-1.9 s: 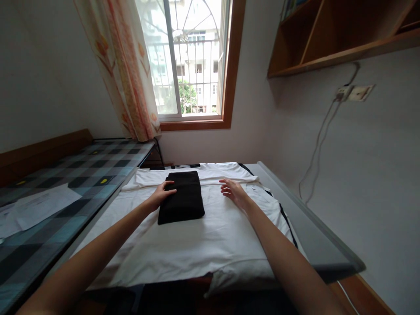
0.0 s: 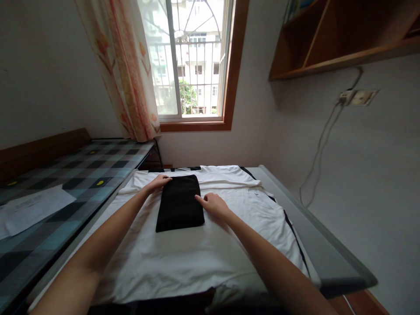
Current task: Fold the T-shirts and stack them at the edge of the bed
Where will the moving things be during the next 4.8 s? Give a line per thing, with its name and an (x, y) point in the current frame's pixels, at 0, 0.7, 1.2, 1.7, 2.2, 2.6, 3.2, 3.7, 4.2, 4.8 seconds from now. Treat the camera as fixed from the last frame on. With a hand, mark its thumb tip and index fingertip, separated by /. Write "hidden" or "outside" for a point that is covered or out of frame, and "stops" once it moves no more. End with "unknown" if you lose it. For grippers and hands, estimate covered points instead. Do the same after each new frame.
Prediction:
black T-shirt: (180, 202) (186, 195) (200, 196) (200, 197) (199, 199) stops
left hand: (175, 180)/(172, 181) (168, 176)/(168, 172) (177, 192)/(176, 185) (176, 191)/(175, 186) (175, 200)/(175, 189) (196, 188)/(197, 180) (173, 194)/(174, 185) (141, 201)/(140, 191) (136, 198)/(138, 190) (189, 192)/(190, 182)
right hand: (195, 196)/(203, 206) (207, 192)/(208, 187) (221, 184)/(225, 182) (224, 184)/(223, 183) (223, 181)/(221, 178) (204, 194)/(207, 183) (218, 205)/(215, 192) (219, 206)/(215, 194) (212, 205)/(209, 193) (199, 196)/(200, 184)

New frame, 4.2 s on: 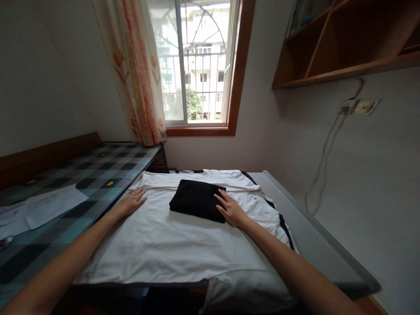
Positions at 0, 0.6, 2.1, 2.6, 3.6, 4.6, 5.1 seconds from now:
black T-shirt: (199, 200) (199, 200) (197, 200) (195, 201) (269, 187) (280, 185) (272, 179)
left hand: (145, 199)/(146, 191) (195, 194)/(196, 185) (167, 213)/(169, 200) (174, 200)/(168, 207) (243, 174)/(241, 169) (240, 177)/(239, 177) (237, 181)/(239, 181)
right hand: (217, 207)/(214, 196) (205, 199)/(205, 188) (219, 196)/(218, 189) (210, 191)/(214, 192) (283, 184)/(287, 184) (280, 204)/(270, 195) (267, 197)/(262, 185)

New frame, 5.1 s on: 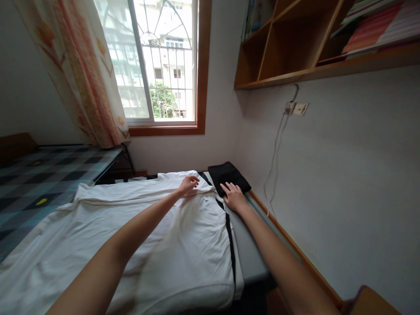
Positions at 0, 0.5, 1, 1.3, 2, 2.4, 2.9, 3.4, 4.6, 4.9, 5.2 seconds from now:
left hand: (197, 182)/(200, 183) (224, 193)/(224, 189) (224, 198)/(225, 190) (224, 197)/(227, 190) (226, 200)/(228, 192) (214, 204)/(216, 203) (125, 202)/(127, 198) (107, 216)/(110, 208) stops
right hand: (225, 196)/(221, 184) (237, 192)/(231, 185) (245, 188)/(242, 184) (246, 186)/(242, 182) (229, 178)/(230, 172) (222, 176)/(224, 171) (214, 176)/(216, 171) (213, 180)/(216, 173) unknown

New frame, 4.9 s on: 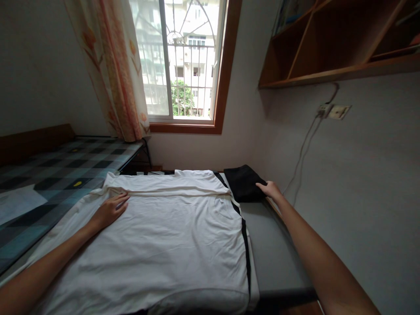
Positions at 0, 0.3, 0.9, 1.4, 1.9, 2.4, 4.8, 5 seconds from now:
white T-shirt: (163, 229) (163, 229) (163, 229) (163, 229) (163, 229) (163, 229) (154, 220) (154, 220)
left hand: (128, 204)/(130, 197) (128, 204)/(130, 197) (129, 203)/(131, 197) (129, 203)/(131, 198) (129, 203)/(131, 197) (129, 203)/(131, 197) (114, 182)/(116, 180) (110, 178)/(113, 171)
right hand: (256, 183)/(261, 185) (251, 183)/(256, 177) (230, 188)/(234, 178) (233, 189)/(235, 178) (233, 189)/(233, 179) (237, 191)/(236, 181) (202, 188)/(203, 184) (202, 188)/(203, 184)

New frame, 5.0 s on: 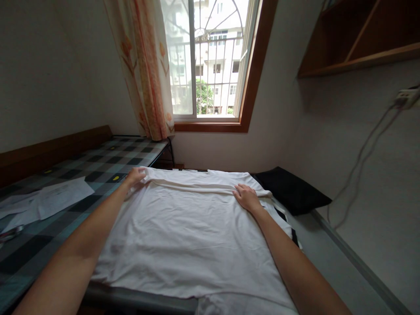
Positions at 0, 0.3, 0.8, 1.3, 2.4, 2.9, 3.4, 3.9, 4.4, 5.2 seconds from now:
white T-shirt: (192, 223) (190, 223) (191, 224) (192, 225) (194, 217) (196, 216) (194, 219) (194, 216) (195, 215) (189, 219)
left hand: (144, 175)/(146, 168) (140, 176)/(140, 166) (168, 176)/(168, 174) (175, 176)/(171, 171) (184, 175)/(179, 170) (181, 188)/(180, 183) (164, 199)/(159, 189) (164, 195)/(160, 186) (160, 196)/(163, 195) (120, 210)/(113, 211)
right hand: (234, 192)/(234, 187) (234, 192)/(234, 186) (234, 191)/(234, 186) (231, 189)/(233, 182) (222, 183)/(228, 178) (224, 182)/(227, 176) (228, 203)/(231, 192) (228, 198)/(233, 190) (231, 198)/(232, 190) (242, 212)/(239, 203)

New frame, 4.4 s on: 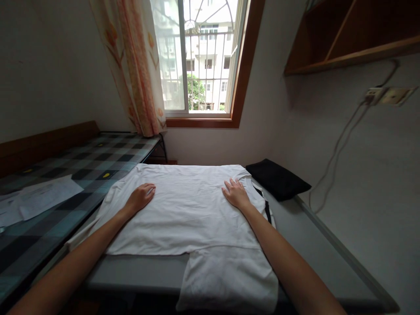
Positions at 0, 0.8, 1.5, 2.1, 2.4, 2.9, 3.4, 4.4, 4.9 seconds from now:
left hand: (154, 190)/(157, 189) (114, 204)/(106, 207) unknown
right hand: (223, 189)/(224, 182) (233, 200)/(231, 193) (233, 200)/(231, 193) (233, 200)/(231, 193) (237, 197)/(235, 191) (243, 196)/(242, 191) (258, 193)/(256, 192) (258, 193)/(258, 190) (258, 195)/(258, 194)

